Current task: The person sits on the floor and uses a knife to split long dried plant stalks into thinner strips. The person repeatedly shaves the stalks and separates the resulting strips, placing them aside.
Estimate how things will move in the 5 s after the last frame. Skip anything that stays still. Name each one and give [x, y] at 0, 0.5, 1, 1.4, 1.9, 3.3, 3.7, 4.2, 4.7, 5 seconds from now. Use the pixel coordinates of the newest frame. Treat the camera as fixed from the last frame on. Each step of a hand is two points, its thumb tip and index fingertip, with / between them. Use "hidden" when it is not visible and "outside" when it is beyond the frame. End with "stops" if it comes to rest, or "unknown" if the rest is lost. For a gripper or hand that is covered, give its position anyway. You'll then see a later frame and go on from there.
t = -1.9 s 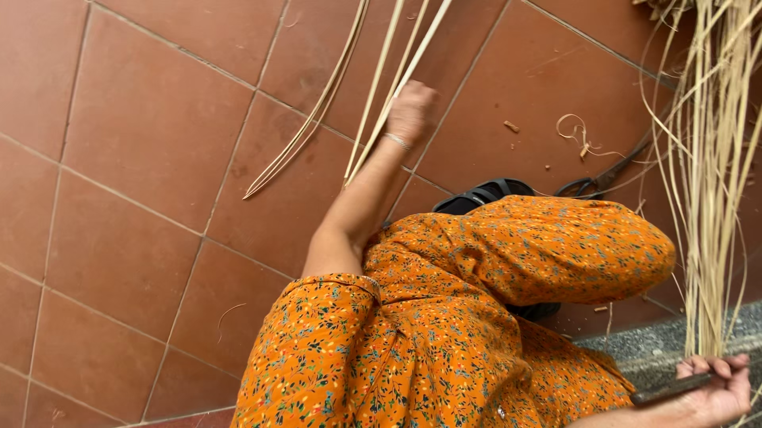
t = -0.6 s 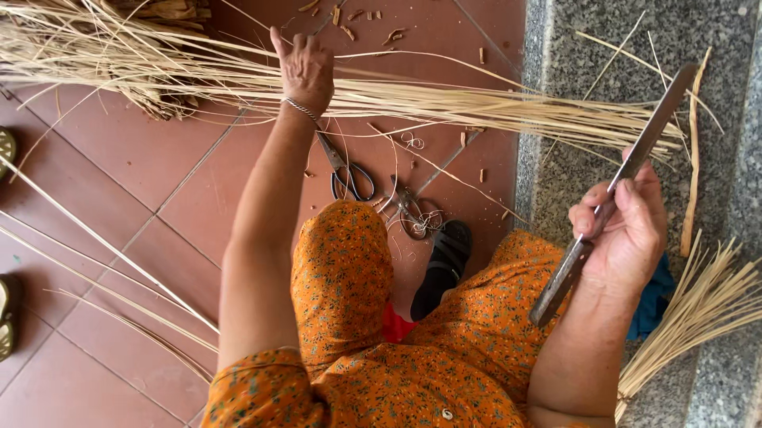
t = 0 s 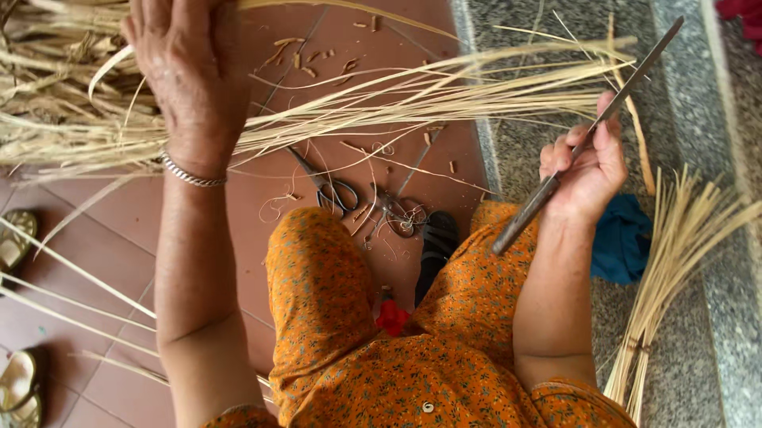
long knife with dark wooden handle: [586, 140] [581, 159] [548, 145] [469, 153] [519, 127] [389, 181] [372, 202] [382, 187] [361, 213] [325, 187]
long thin pale plant strip: [244, 5] [298, 64] [322, 78] [387, 146] [222, 243] [329, 222] [321, 219] [324, 210] [319, 218] [288, 206]
left hand: [228, 31]/[233, 21] [258, 80]/[274, 78] [300, 91]/[308, 89] [385, 158]/[385, 151] [176, 289]/[165, 279] [289, 267]/[289, 264] [285, 262]/[284, 258] [277, 269]/[276, 265] [276, 273]/[277, 269] [231, 270]/[232, 257]
right hand: [610, 127]/[608, 100] [612, 146]/[609, 127] [578, 155]/[564, 109] [475, 159]/[469, 127] [532, 131]/[537, 91] [381, 197]/[377, 182] [359, 217]/[352, 198] [370, 195]/[360, 184] [347, 216]/[326, 190] [343, 201]/[327, 181]

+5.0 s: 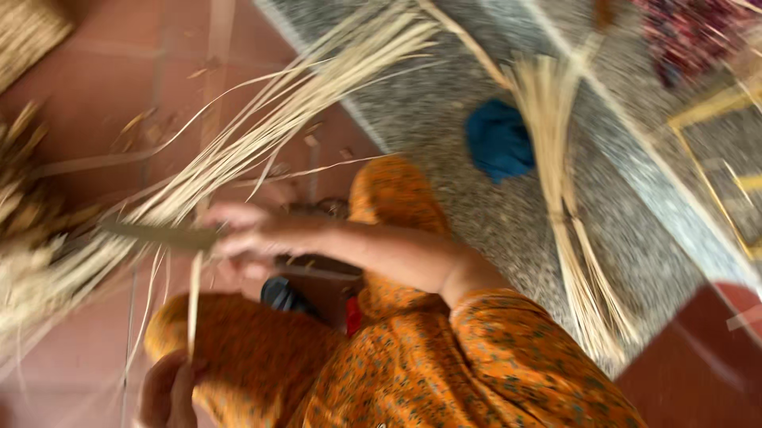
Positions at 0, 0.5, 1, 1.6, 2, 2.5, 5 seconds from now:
long knife with dark wooden handle: [220, 241] [219, 178] [435, 163] [453, 160] [453, 160] [453, 160] [404, 175]
long thin pale plant strip: [195, 279] [167, 131] [206, 195] [246, 210] [246, 224] [166, 250] hidden
thick tied bundle of pale strips: [556, 202] [556, 202] [556, 202] [575, 209] [439, 164] hidden [506, 160]
left hand: [190, 362]/[185, 350] [159, 305]/[158, 305] [206, 305]/[208, 302] [233, 280]/[235, 273] [244, 271]/[245, 264] [176, 302]/[181, 295] unknown
right hand: [224, 249]/[202, 240] [239, 187]/[215, 157] [438, 160]/[440, 152] [565, 243]/[578, 247] [448, 207]/[447, 204] [497, 78]/[497, 67] [413, 181]/[415, 169]

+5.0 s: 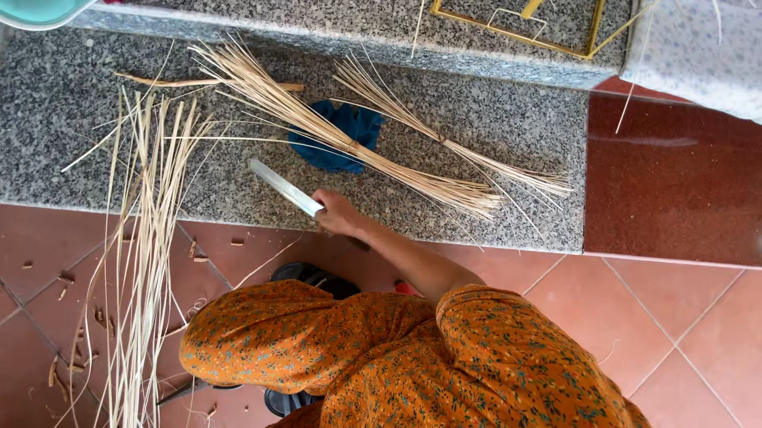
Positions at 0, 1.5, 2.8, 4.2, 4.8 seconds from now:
long knife with dark wooden handle: [312, 207] [229, 423] [227, 398] [224, 386] [169, 304]
right hand: [318, 211]/[313, 199] outside outside [208, 413]/[190, 412] [160, 370]/[134, 368]

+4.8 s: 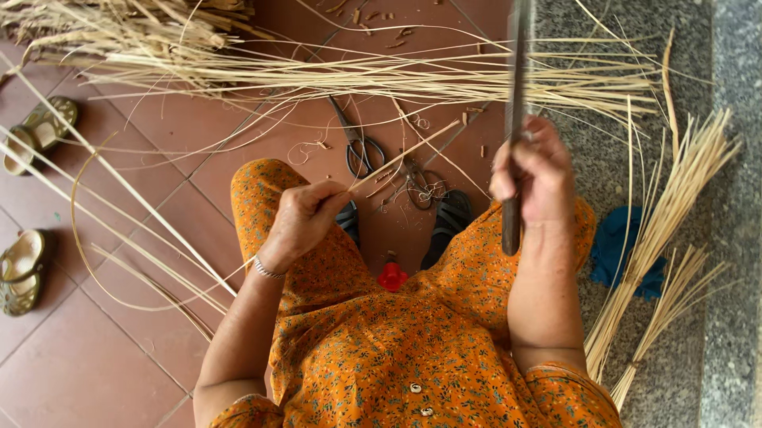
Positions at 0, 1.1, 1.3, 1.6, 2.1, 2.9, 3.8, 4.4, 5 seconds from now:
long knife with dark wooden handle: [514, 125] [448, 146] [449, 160] [447, 176] [388, 182] [434, 136] [407, 165] [425, 161] [478, 129]
long thin pale plant strip: [232, 273] [234, 77] [538, 21] [397, 77] [427, 138] [393, 157] [385, 173] [379, 185] [379, 185]
left hand: [348, 195]/[349, 191] [333, 124]/[330, 134] [395, 47]/[367, 60] [334, 80]/[331, 83] [355, 192]/[360, 194] [245, 261]/[251, 258] [352, 194]/[353, 196] [314, 226]/[320, 225] [278, 243]/[282, 241]
right hand: [505, 148]/[501, 122] [458, 147]/[456, 122] [456, 144]/[452, 123] [456, 179]/[438, 143] [396, 184]/[377, 165] [442, 144]/[434, 135] [420, 169]/[412, 157] [438, 165]/[432, 158] [482, 142]/[480, 134]

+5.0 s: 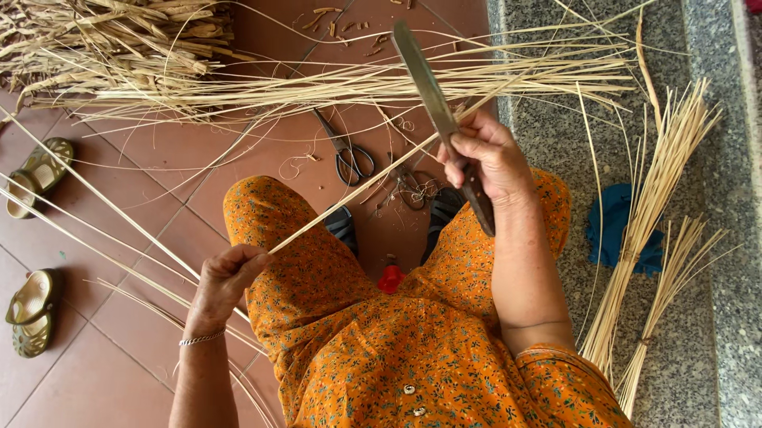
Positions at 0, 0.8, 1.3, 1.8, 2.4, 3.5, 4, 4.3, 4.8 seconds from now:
long knife with dark wooden handle: [445, 127] [368, 196] [355, 204] [379, 176] [393, 151] [408, 141] [340, 195] [357, 170] [414, 149]
long thin pale plant strip: [357, 191] [400, 136] [383, 138] [400, 140] [372, 169] [374, 170] [371, 147] [372, 142] [389, 172]
left hand: [268, 258]/[272, 256] [340, 221]/[349, 214] [324, 233]/[327, 229] [327, 243]/[331, 240] [283, 272]/[285, 257] [289, 263]/[294, 253] [312, 217]/[314, 212] [285, 231]/[287, 227] [292, 249]/[295, 235]
right hand: [450, 140]/[448, 131] [382, 198]/[367, 179] [370, 207]/[353, 188] [389, 181]/[382, 165] [400, 166]/[398, 150] [412, 157]/[410, 140] [352, 201]/[347, 194] [376, 178]/[373, 173] [424, 163]/[423, 155]

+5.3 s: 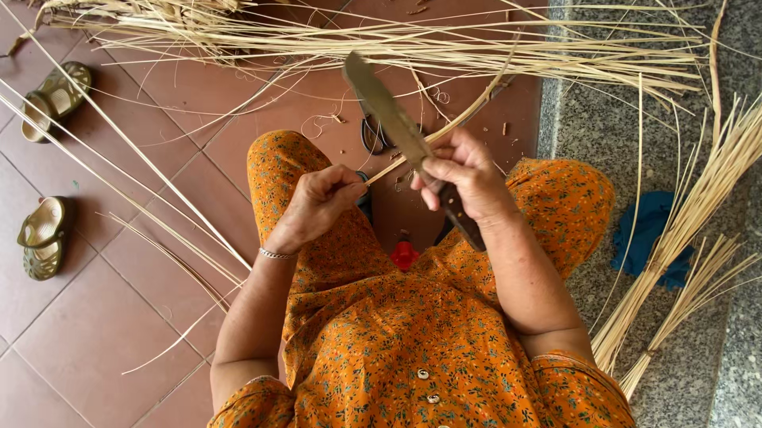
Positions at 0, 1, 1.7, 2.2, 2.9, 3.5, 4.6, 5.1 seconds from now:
long knife with dark wooden handle: [416, 150] [578, 88] [508, 87] [373, 188] [386, 167] [378, 180] [412, 157] [443, 130]
long thin pale plant strip: [387, 170] [298, 189] [379, 148] [378, 152] [375, 175] [390, 156] [364, 182] [363, 184]
left hand: [361, 190]/[359, 192] [288, 208]/[292, 207] [315, 205]/[302, 181] [338, 210]/[349, 219] [334, 226]/[342, 225] [359, 198]/[362, 191] [331, 219]/[336, 214] [311, 240]/[315, 234]
right hand: [427, 161]/[424, 150] [574, 86]/[571, 82] [505, 92]/[502, 62] [383, 190]/[366, 163] [401, 169]/[396, 161] [391, 182]/[382, 168] [411, 152]/[406, 143] [444, 120]/[438, 111]

